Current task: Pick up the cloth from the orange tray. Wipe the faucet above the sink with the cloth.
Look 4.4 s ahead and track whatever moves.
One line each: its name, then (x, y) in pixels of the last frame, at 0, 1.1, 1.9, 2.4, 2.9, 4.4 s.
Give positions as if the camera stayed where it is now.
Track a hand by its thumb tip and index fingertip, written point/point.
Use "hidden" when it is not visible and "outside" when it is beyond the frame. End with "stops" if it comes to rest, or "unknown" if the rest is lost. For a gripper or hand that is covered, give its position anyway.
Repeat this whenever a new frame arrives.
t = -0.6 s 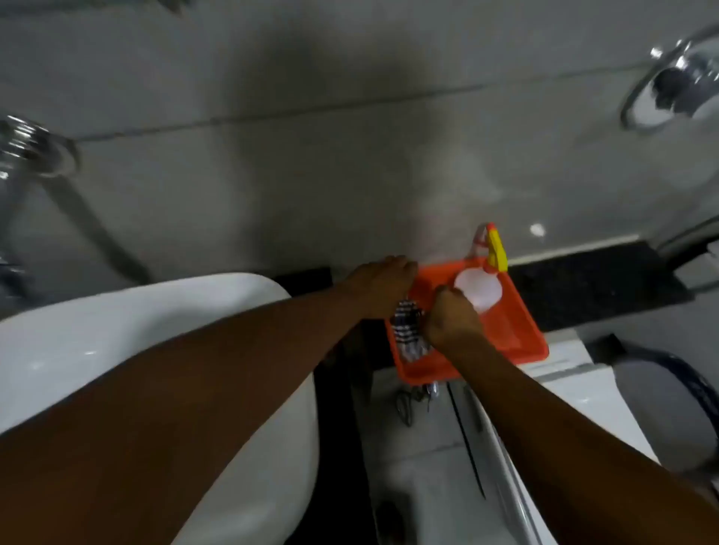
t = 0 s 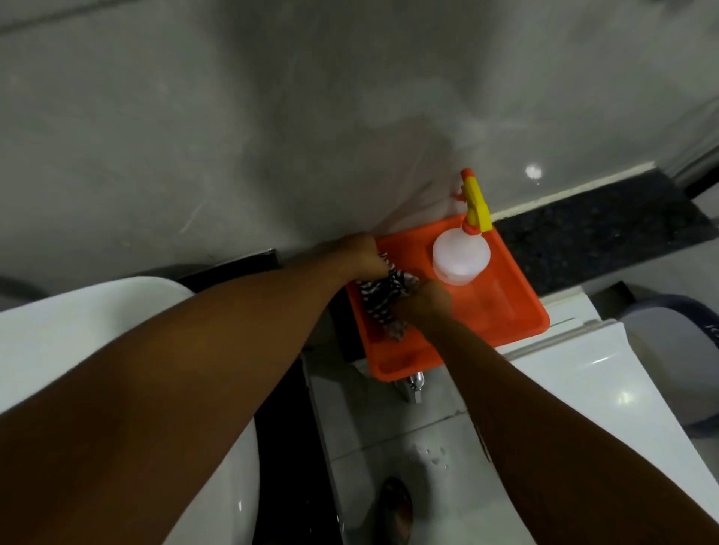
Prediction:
black and white checkered cloth: (384, 296) outside outside outside outside outside
left hand: (388, 273)/(375, 264) outside outside outside outside outside
right hand: (400, 307)/(407, 303) outside outside outside outside outside

